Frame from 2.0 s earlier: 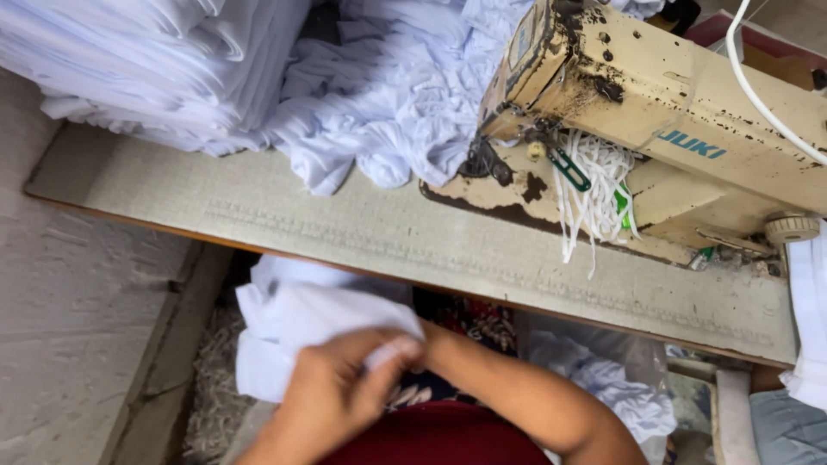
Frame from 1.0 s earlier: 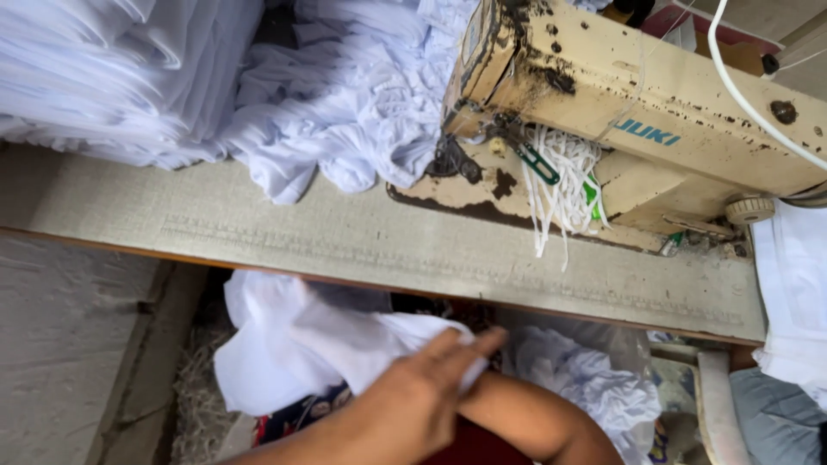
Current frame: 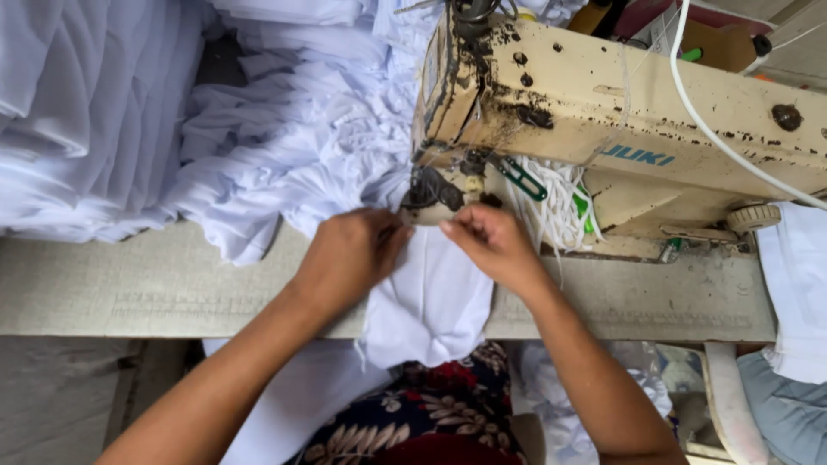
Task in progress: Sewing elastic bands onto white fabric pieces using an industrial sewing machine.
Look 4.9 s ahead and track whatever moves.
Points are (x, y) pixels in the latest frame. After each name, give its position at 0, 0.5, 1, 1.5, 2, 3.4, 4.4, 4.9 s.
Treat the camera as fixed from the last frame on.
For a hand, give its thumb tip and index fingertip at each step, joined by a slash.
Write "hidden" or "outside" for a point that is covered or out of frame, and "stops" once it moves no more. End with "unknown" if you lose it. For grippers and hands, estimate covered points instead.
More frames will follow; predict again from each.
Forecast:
white fabric sleeve: (429, 297) (414, 278) (416, 283) (416, 283) (416, 283) (416, 283) (408, 274) (409, 273)
white elastic band: hidden hidden (464, 243) (382, 318) (378, 268) (416, 260) (408, 216) (421, 220)
left hand: (404, 232)/(400, 236) (393, 154)/(391, 156) (429, 240)/(444, 216) (275, 339)/(290, 329) (223, 266)/(234, 263) (407, 203)/(407, 200) (393, 197)/(404, 190) (403, 196)/(409, 194)
right hand: (444, 231)/(449, 234) (488, 182)/(499, 197) (485, 249)/(474, 246) (491, 314)/(484, 305) (524, 271)/(519, 264) (428, 210)/(424, 209) (441, 203)/(421, 199) (452, 202)/(439, 191)

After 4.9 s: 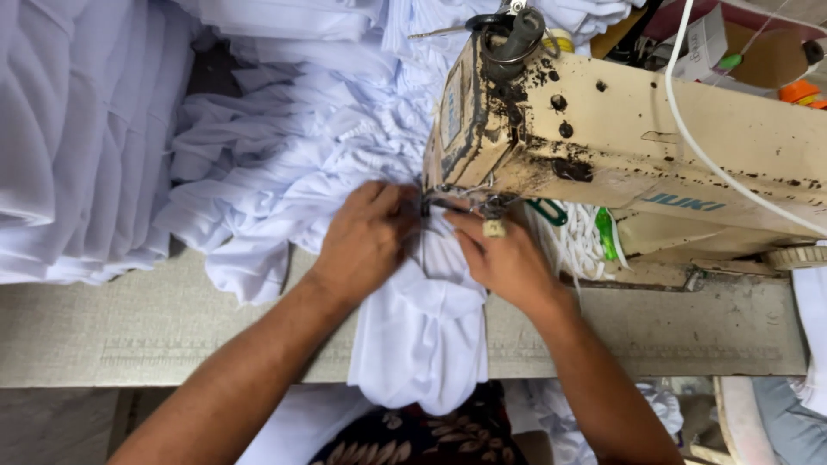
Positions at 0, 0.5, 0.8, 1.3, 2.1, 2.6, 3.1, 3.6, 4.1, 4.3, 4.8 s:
white fabric sleeve: (421, 316) (435, 336) (429, 331) (368, 315) (367, 321) (373, 287) (279, 300) (324, 308) (276, 296) (268, 284) (314, 296)
white elastic band: (433, 252) (345, 274) (340, 272) (411, 219) (403, 235) (400, 256) (397, 276) (394, 292) (398, 338) (397, 319) (393, 249)
green thread snips: (547, 209) (547, 209) (547, 209) (538, 215) (523, 225) (556, 227) stops
left hand: (414, 225)/(420, 223) (467, 259)/(442, 203) (461, 259)/(446, 205) (419, 239)/(423, 223) (405, 274)/(431, 222) (320, 354)/(327, 300) (419, 325)/(402, 324) (411, 416)/(437, 372) (394, 295)/(416, 275) (401, 293)/(428, 273) (373, 236)/(381, 223)
right hand: (467, 232)/(453, 221) (707, 287)/(690, 270) (667, 245)/(652, 248) (545, 203)/(549, 213) (500, 234)/(520, 205) (446, 300)/(438, 284) (435, 367)/(436, 368) (440, 361)/(441, 315) (416, 367)/(407, 360) (420, 348)/(411, 343) (424, 253)/(412, 244)

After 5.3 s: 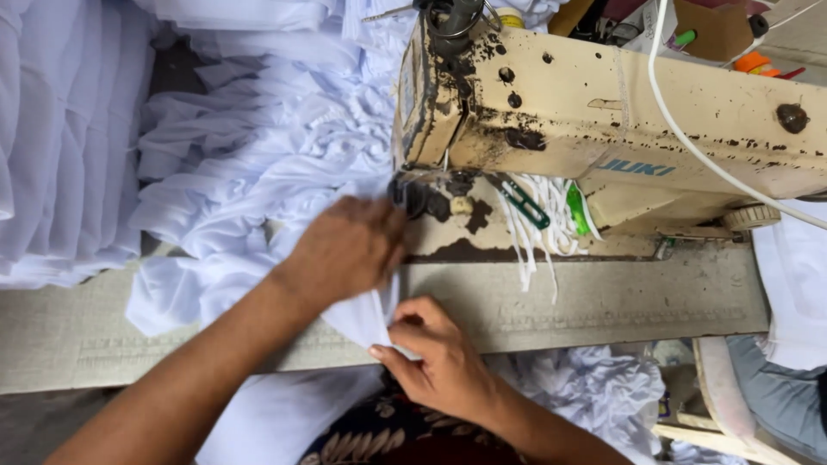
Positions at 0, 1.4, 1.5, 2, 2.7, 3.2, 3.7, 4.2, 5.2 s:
white fabric sleeve: (252, 269) (250, 234) (272, 204) (256, 241) (282, 263) (260, 236) (288, 266) (256, 251) (259, 245)
white elastic band: (380, 307) hidden hidden hidden (376, 225) (383, 269) (381, 248) hidden hidden
left hand: (417, 256)/(406, 242) (362, 225)/(376, 217) (349, 231)/(361, 218) (412, 268)/(398, 239) (404, 323)/(375, 328) (380, 244)/(392, 228) (416, 377)/(381, 374) (387, 259)/(412, 231) (390, 262)/(399, 250)
right hand: (380, 345)/(389, 342) (402, 242)/(390, 238) (398, 239)/(383, 228) (384, 350)/(398, 345) (408, 346)/(398, 336) (403, 279)/(393, 277) (404, 357)/(401, 357) (405, 307)/(395, 301) (404, 284)/(389, 281)

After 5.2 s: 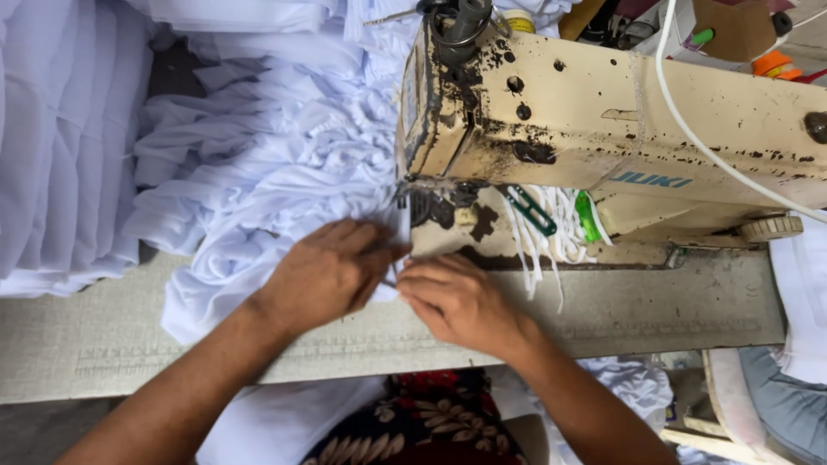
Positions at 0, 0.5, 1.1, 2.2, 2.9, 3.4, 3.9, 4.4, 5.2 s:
white fabric sleeve: (258, 252) (252, 199) (268, 221) stops
white fabric sleeve: hidden hidden (337, 412) outside outside outside (431, 441) (415, 321) (400, 309)
left hand: (392, 271)/(401, 258) (351, 229)/(368, 205) (352, 370)/(330, 370) outside outside outside/(192, 401) (399, 376)/(381, 391) (388, 202)/(387, 193) (406, 293)/(425, 266)
right hand: (405, 293)/(390, 289) (350, 375)/(339, 316) (360, 367)/(362, 358) outside/(310, 445) outside/(388, 463) outside/(440, 446) (454, 348)/(448, 366) (428, 201)/(448, 217) (484, 263)/(477, 249)

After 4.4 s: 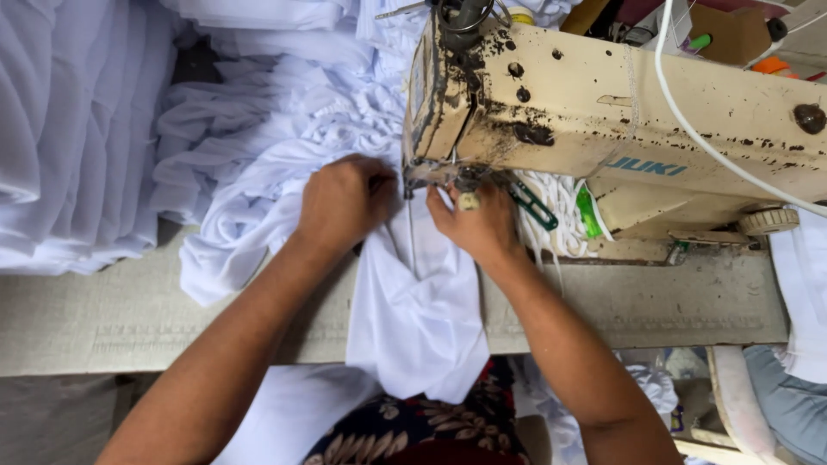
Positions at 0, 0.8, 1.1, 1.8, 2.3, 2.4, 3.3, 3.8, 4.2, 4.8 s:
white fabric sleeve: (416, 297) (401, 268) (401, 268) (401, 268) (401, 268) (401, 268) (401, 268) (401, 268) (397, 269) (414, 293)
white elastic band: hidden (477, 234) (418, 321) (383, 301) (388, 368) (386, 368) (406, 285) (406, 272) (402, 248) (338, 209)
left hand: (392, 189)/(391, 181) (407, 263)/(425, 238) (373, 343)/(402, 317) (236, 287)/(244, 286) (393, 325)/(402, 284) (395, 324)/(400, 281) (404, 222)/(400, 223) (397, 223)/(399, 214) (383, 208)/(398, 206) (416, 233)/(420, 203)
right hand: (430, 189)/(450, 205) (483, 243)/(476, 230) (447, 314)/(434, 305) (523, 280)/(516, 274) (397, 327)/(401, 307) (395, 323)/(401, 304) (422, 228)/(418, 223) (428, 227)/(417, 226) (441, 218)/(418, 212) (531, 213)/(531, 206)

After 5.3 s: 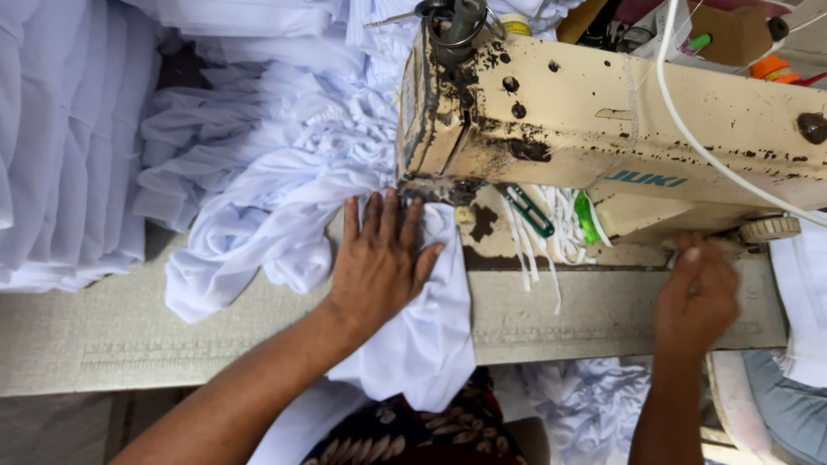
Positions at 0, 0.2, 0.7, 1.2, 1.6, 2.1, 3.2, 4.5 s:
white fabric sleeve: (420, 323) (419, 323) (344, 305) (340, 301) (337, 330) (322, 287) (300, 295) (260, 267)
white elastic band: (352, 221) (360, 222) (379, 223) (392, 220) (378, 225) (356, 232) (378, 249) hidden
green thread snips: (527, 209) (527, 209) (481, 206) (438, 203) (483, 214) (549, 231) stops
left hand: (442, 249)/(420, 195) (438, 247)/(420, 195) (389, 239)/(391, 219) (396, 240)/(409, 226) (360, 275)/(365, 248) (257, 333)/(275, 289) (415, 371)/(393, 350) (412, 306)/(401, 291)
right hand: (692, 254)/(674, 244) (596, 227)/(598, 219) (524, 199)/(533, 211) (437, 215)/(452, 214) (468, 258)/(487, 200) (399, 328)/(401, 320) (418, 354)/(403, 343) (384, 341)/(394, 337)

